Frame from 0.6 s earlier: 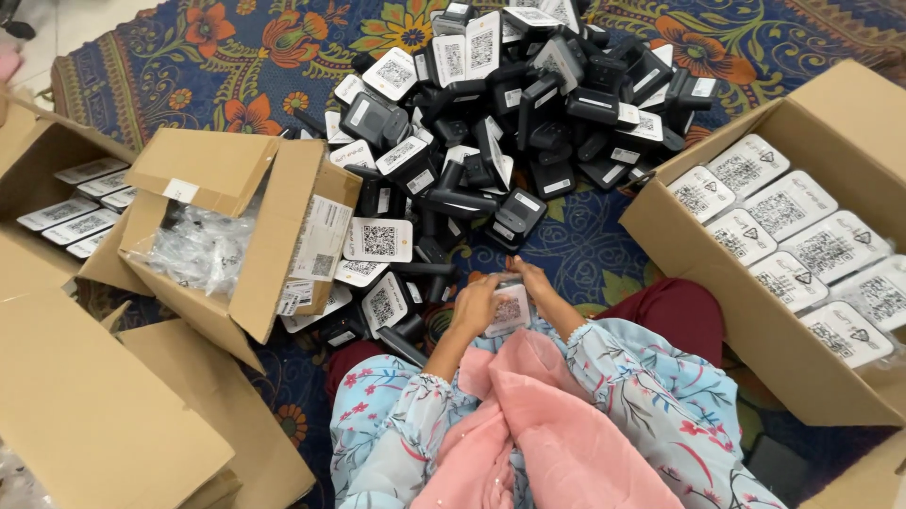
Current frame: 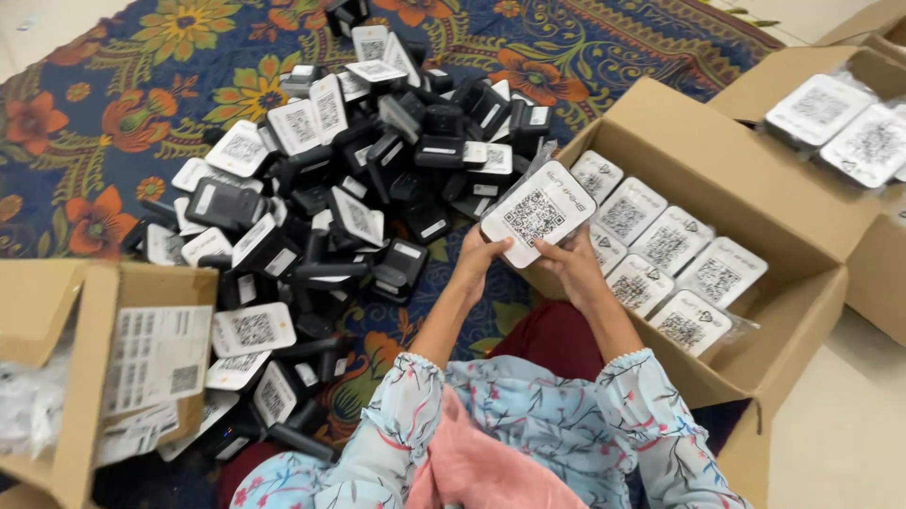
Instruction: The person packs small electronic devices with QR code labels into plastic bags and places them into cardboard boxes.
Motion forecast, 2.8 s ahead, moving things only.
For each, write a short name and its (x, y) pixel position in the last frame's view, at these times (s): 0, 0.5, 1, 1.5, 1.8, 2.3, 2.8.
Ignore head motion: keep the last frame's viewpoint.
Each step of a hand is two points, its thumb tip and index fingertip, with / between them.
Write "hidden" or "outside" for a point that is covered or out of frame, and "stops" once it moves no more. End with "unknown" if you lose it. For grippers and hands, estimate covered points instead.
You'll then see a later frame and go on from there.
bagged QR code device: (538, 213) (590, 170) (583, 170) (580, 175) (571, 176) stops
black device with small white sticker: hidden hidden hidden hidden (520, 155) (450, 222) (386, 361)
left hand: (510, 236)/(505, 219) (547, 215)/(557, 189) (516, 178)/(524, 170) (516, 185)/(513, 184) (517, 169)/(517, 164) (432, 239)/(422, 205) (376, 332)/(363, 320)
right hand: (538, 241)/(560, 205) (580, 201)/(619, 165) (577, 189)/(602, 170) (573, 194)/(600, 172) (564, 224)/(606, 196) (452, 256)/(473, 218) (394, 334)/(400, 310)

